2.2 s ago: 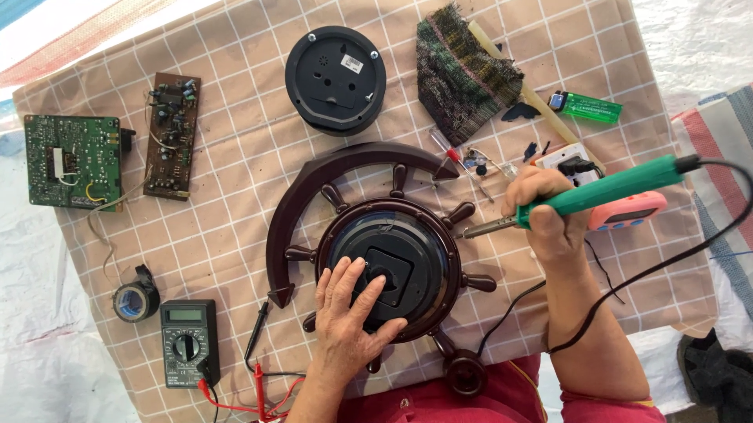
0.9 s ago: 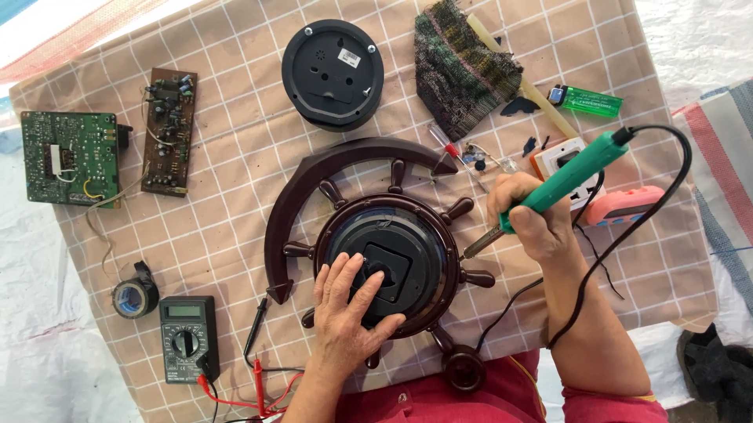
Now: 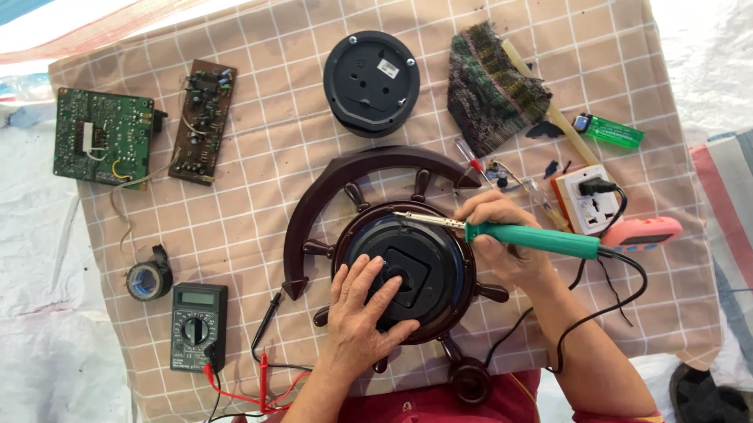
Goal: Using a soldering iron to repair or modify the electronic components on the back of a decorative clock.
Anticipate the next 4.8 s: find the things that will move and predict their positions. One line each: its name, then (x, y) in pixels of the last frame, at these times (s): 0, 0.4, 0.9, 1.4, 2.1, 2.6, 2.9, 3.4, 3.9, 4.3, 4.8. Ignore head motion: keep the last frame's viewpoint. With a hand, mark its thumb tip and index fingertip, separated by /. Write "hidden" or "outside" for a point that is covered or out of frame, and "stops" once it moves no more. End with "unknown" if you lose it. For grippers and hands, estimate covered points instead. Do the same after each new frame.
green-handled soldering iron: (504, 234) (503, 234) (473, 246) (462, 254) (491, 236) (518, 231) (544, 229) (571, 232) (579, 233) (597, 256) (602, 331)
right hand: (478, 239)/(471, 224) (477, 239)/(470, 226) (451, 254)/(444, 240) (436, 261)/(431, 249) (461, 234)/(460, 225) (486, 227)/(485, 220) (512, 225)/(512, 220) (536, 225)/(533, 221) (542, 228)/(538, 225) (551, 255)/(549, 255) (554, 324)/(553, 318)

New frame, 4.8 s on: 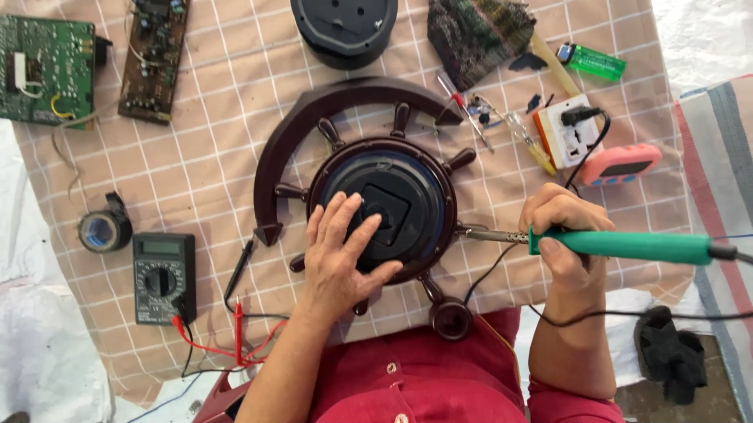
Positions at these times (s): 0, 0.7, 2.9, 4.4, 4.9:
green-handled soldering iron: (586, 242) (572, 214) (571, 251) hidden hidden
left hand: (402, 260)/(379, 219) (404, 264)/(378, 225) (385, 255)/(369, 211) (373, 263)/(357, 218) (378, 260)/(359, 217)
right hand: (538, 238)/(536, 238) (553, 212)/(540, 214) (557, 225)/(550, 236) unknown

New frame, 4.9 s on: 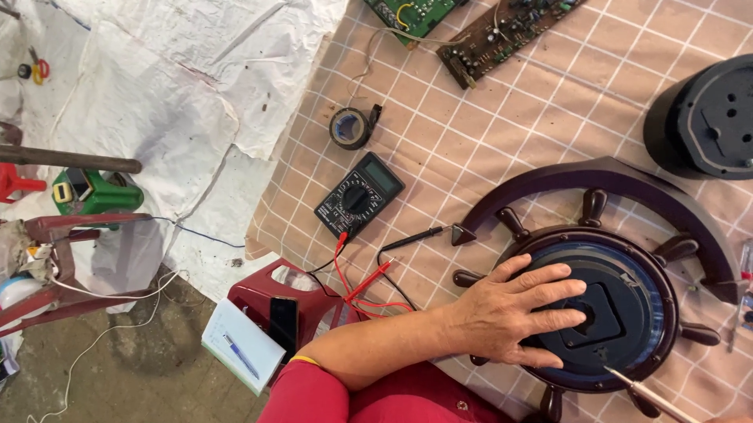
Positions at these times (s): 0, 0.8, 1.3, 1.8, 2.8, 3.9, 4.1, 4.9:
left hand: (563, 362)/(581, 315) (574, 359)/(586, 315) (577, 361)/(590, 313) (574, 360)/(589, 313) (575, 360)/(586, 313) (580, 361)/(589, 316) (580, 360)/(588, 316) (578, 369)/(591, 316)

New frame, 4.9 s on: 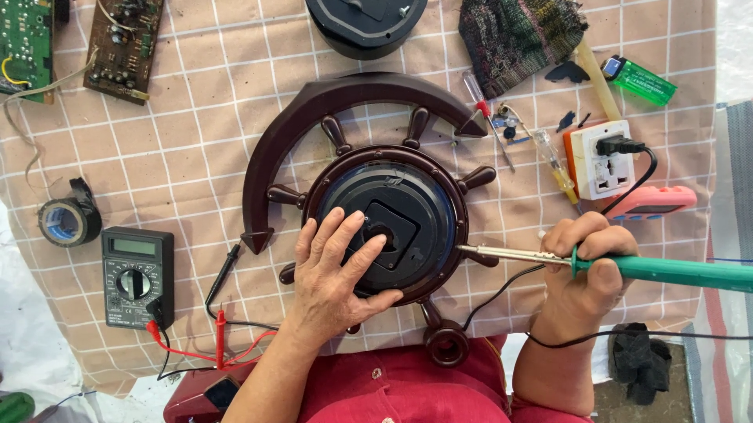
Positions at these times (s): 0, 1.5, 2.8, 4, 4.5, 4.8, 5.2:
green-handled soldering iron: (614, 266) (595, 271) (584, 263) (618, 278) (588, 279) (584, 274) (568, 276)
right hand: (602, 264)/(582, 257) (575, 275)/(557, 270) (571, 264)/(567, 249) (606, 274)/(585, 266) (568, 286)/(548, 279) (564, 283)/(544, 276) (542, 293)/(520, 281)

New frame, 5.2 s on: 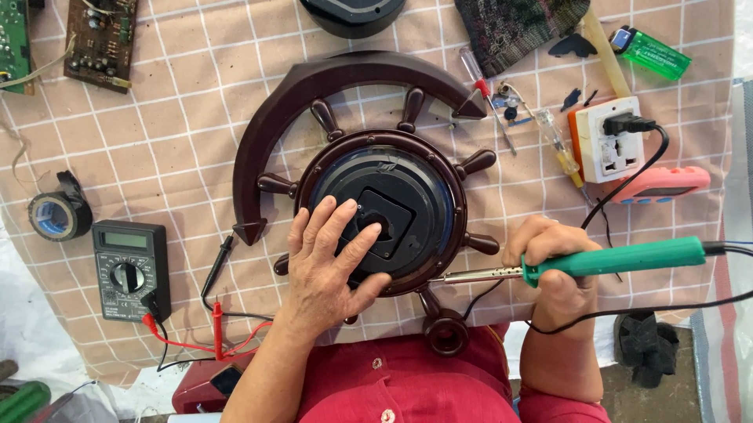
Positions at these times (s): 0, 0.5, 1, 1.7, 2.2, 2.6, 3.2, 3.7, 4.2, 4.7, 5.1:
green-handled soldering iron: (571, 266) (497, 295) (565, 290) (379, 275) (376, 299) (374, 277) (393, 253) (527, 185) (497, 189) (508, 202) (522, 205)
left hand: (396, 274)/(379, 228) (388, 272)/(378, 226) (348, 335)/(362, 314) (402, 306)/(415, 283) (394, 307)/(406, 288) (399, 310)/(415, 285) (406, 311)/(416, 289) (407, 320)/(418, 298) (407, 322)/(417, 300) stops
right hand: (543, 284)/(521, 271) (475, 320)/(463, 307) (544, 310)/(524, 281) (346, 291)/(348, 270) (340, 296)/(338, 285) (337, 273)/(332, 264) (357, 250)/(359, 236) (525, 179)/(513, 170) (497, 186)/(487, 173) (512, 201)/(500, 189) (524, 200)/(511, 188)

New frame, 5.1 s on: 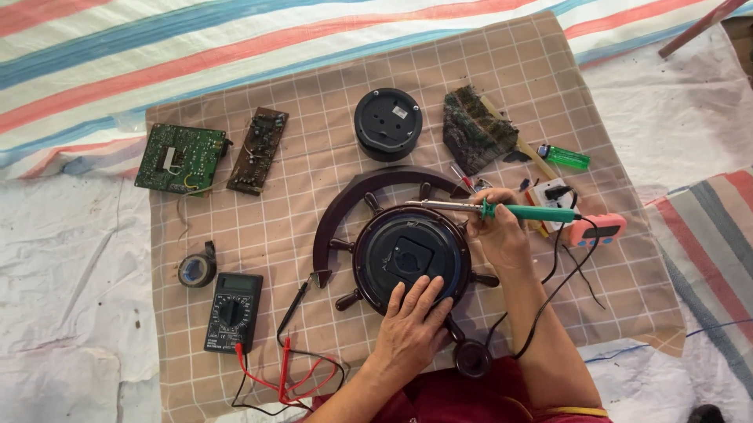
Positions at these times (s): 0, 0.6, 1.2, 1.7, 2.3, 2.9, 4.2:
green-handled soldering iron: (497, 210) (502, 209) (501, 207) (493, 215) (510, 211) (518, 218) (533, 224)
left hand: (444, 327)/(451, 301) (446, 328)/(451, 301) (447, 327)/(453, 299) (446, 328)/(454, 299) (450, 326)/(457, 296) (449, 292)/(440, 250) (443, 282)/(432, 260)
right hand: (496, 207)/(488, 202) (502, 205)/(493, 202) (501, 204)/(493, 200) (481, 208)/(477, 210) (501, 202)/(497, 207) (498, 211)/(497, 214) (513, 213)/(511, 217)

